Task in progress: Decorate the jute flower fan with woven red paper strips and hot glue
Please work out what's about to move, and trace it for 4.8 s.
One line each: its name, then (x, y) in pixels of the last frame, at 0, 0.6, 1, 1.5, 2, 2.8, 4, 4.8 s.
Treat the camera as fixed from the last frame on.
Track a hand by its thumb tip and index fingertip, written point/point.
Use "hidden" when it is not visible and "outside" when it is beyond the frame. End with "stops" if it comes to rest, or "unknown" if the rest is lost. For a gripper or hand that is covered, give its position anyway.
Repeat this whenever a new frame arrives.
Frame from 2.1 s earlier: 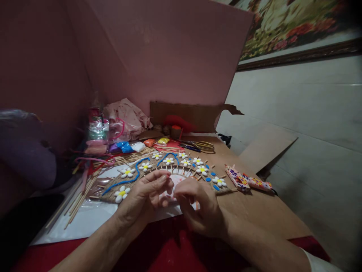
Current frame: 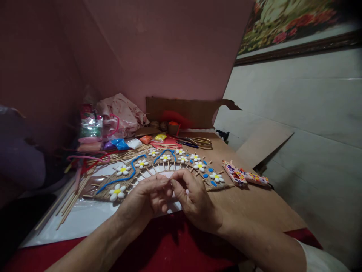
right hand: (174, 182)/(170, 185) (175, 182)/(171, 182) (174, 182)/(171, 182) (179, 179)/(178, 191) (177, 183)/(181, 189) (175, 185)/(173, 187) (177, 184)/(174, 184) (180, 183)/(175, 184)

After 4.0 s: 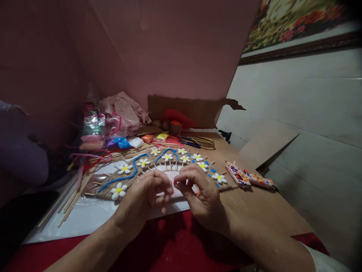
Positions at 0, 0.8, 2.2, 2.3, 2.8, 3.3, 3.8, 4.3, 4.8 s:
thin orange-red paper cord: (176, 183) (178, 182) (198, 197) (198, 196) (199, 199) (197, 201) (197, 196) (198, 189) (199, 182)
small red bead: hidden (173, 184) hidden hidden (170, 186) (166, 179) (162, 173) hidden hidden
left hand: (168, 179)/(171, 184) (175, 184)/(174, 185) (176, 187)/(175, 189) (175, 186)/(174, 188) (172, 187)/(170, 187) (165, 181)/(162, 180) (164, 174)/(162, 175) (171, 175)/(168, 178) (151, 160)/(147, 160)
right hand: (180, 184)/(176, 184) (183, 184)/(178, 184) (182, 188)/(176, 187) (182, 189)/(178, 186) (179, 196)/(182, 197) (178, 197)/(182, 203) (180, 190)/(178, 189) (182, 190)/(170, 176) (186, 175)/(179, 169)

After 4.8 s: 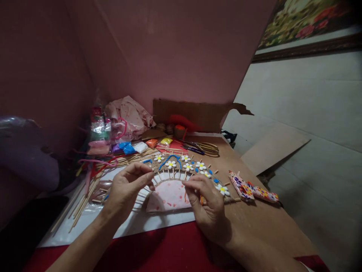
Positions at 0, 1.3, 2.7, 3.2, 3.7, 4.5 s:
thin orange-red paper cord: (202, 200) (199, 210) (183, 183) (183, 185) (183, 185) (180, 192)
left hand: (155, 174)/(151, 173) (167, 193)/(171, 194) (165, 184)/(167, 190) unknown
right hand: (190, 190)/(183, 186) (185, 179)/(187, 180) (185, 184)/(188, 188) (185, 185)/(189, 191) (185, 185)/(189, 190) (181, 194)/(182, 197)

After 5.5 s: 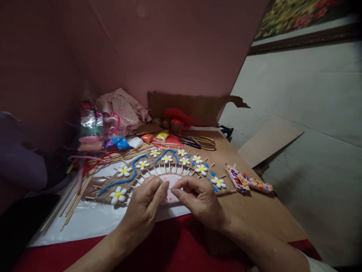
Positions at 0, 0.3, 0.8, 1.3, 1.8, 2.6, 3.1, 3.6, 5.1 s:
thin orange-red paper cord: (171, 189) (172, 185) (171, 189) (173, 185) (175, 181) (177, 188) (176, 191) (175, 197) (175, 193)
left hand: (167, 185)/(164, 203) (154, 174)/(157, 189) (165, 183)/(163, 198) (153, 172)/(154, 185) (162, 189)/(162, 192) (168, 187)/(163, 187) (165, 187)/(165, 186) (169, 185)/(168, 183) (166, 185)/(164, 182)
right hand: (174, 192)/(174, 195) (175, 188)/(177, 193) (174, 192)/(173, 193) (177, 185)/(177, 191) (178, 183)/(179, 188) (181, 189)/(184, 196) (180, 192)/(184, 199) (180, 197)/(180, 203) (179, 194)/(181, 200)

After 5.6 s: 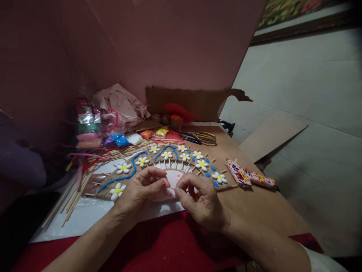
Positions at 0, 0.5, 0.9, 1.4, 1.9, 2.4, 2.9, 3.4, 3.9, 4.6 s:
small red bead: (165, 183) (166, 184) (167, 184) (168, 185) (169, 186) (171, 188) hidden hidden hidden hidden
left hand: (167, 181)/(164, 176) (169, 182)/(164, 176) (169, 183)/(164, 177) (169, 184)/(165, 178) (171, 186)/(167, 180) (172, 188)/(169, 181) (174, 189)/(170, 178) (173, 185)/(170, 189) (166, 179)/(164, 186) (174, 186)/(175, 175)
right hand: (178, 190)/(180, 197) (178, 191)/(181, 199) (178, 191)/(181, 199) (178, 191)/(181, 198) (178, 191)/(180, 197) (176, 194)/(178, 200) (175, 195)/(171, 192) (175, 191)/(174, 191) (171, 189)/(168, 180) (173, 183)/(172, 183)

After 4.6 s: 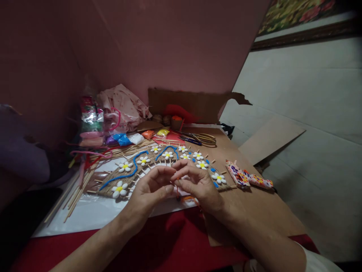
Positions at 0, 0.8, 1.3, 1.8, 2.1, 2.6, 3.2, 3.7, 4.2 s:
thin orange-red paper cord: (176, 189) (180, 177) (179, 176) (179, 180) (183, 178) (175, 187) (169, 185) (172, 192) (179, 204)
small red bead: hidden (173, 186) (173, 185) (173, 188) (178, 194) hidden hidden hidden hidden
left hand: (175, 184)/(176, 174) (176, 186)/(176, 178) (176, 186)/(175, 180) (175, 188)/(175, 185) (183, 197)/(181, 195) (171, 184)/(169, 182) (167, 183)/(166, 193) (166, 187)/(168, 198) (166, 186)/(167, 196)
right hand: (175, 182)/(174, 181) (190, 163)/(190, 163) (190, 162)/(189, 162) (187, 164)/(186, 164) (187, 166)/(186, 169) (170, 186)/(171, 192) (171, 187)/(172, 191) (172, 192)/(173, 198) (172, 189)/(173, 195)

